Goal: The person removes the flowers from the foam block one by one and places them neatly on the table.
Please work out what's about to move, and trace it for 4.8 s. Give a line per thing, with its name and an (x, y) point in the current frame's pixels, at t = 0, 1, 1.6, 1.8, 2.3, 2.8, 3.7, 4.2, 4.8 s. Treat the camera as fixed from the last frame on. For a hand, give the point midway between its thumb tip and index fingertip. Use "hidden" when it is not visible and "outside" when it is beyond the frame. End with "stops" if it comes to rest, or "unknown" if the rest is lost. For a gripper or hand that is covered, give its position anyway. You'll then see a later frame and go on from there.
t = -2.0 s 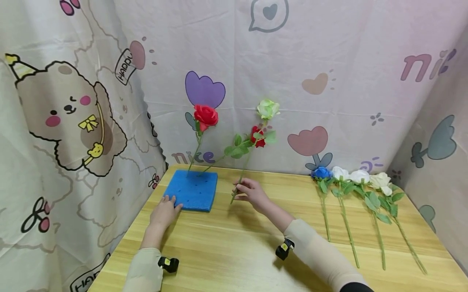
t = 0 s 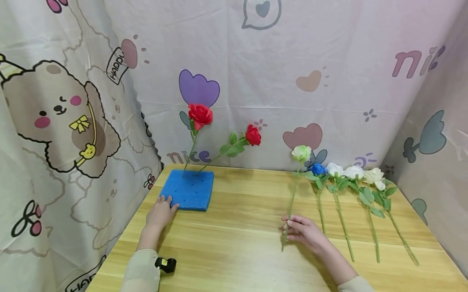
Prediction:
light green rose: (295, 188) (297, 202) stops
right hand: (280, 223) (291, 232) (300, 232) (302, 231) (303, 220) (291, 207) (248, 198) (227, 191) (208, 185)

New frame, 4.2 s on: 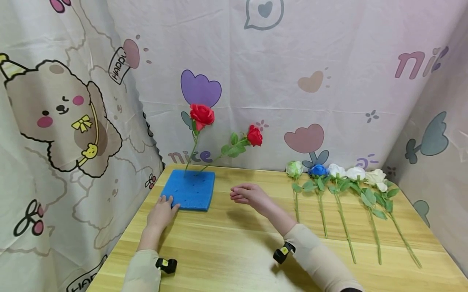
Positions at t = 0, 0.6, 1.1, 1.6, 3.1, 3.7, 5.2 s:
right hand: (228, 192) (209, 186) (202, 179) (202, 174) (199, 169) (200, 169) (205, 173)

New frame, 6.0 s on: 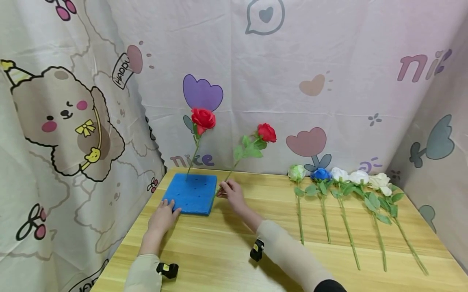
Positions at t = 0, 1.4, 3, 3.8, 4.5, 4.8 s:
small red rose with spreading leaves: (241, 158) (269, 178) (273, 207) stops
right hand: (215, 186) (254, 205) (267, 226) (275, 226) (271, 222) (261, 216)

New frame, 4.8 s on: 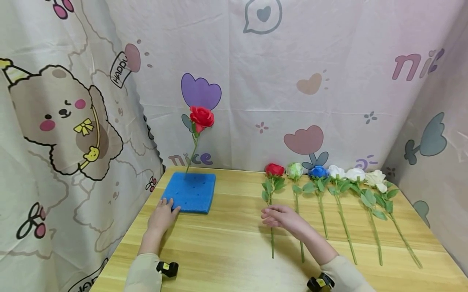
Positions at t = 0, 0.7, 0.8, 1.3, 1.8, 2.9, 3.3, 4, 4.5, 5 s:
right hand: (260, 213) (228, 198) (224, 197) (206, 189) (192, 185) (184, 172) (182, 168) (183, 163) (185, 161) (186, 160)

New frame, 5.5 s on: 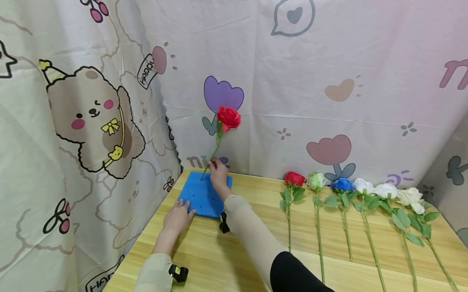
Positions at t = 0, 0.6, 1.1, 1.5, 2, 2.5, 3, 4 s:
large red rose: (218, 144) (208, 141) (217, 138) (222, 142) (229, 151) (236, 160) (242, 173) (253, 201)
right hand: (204, 162) (199, 160) (203, 158) (205, 162) (212, 168) (222, 177) (229, 188) (240, 212)

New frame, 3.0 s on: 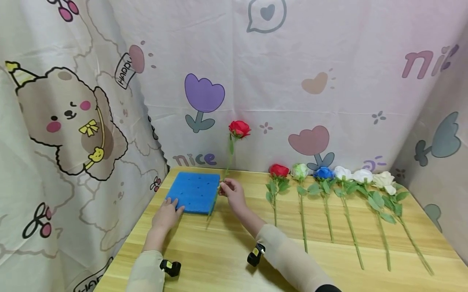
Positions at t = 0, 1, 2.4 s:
large red rose: (227, 168) (239, 195) (248, 203)
right hand: (216, 184) (227, 206) (245, 211)

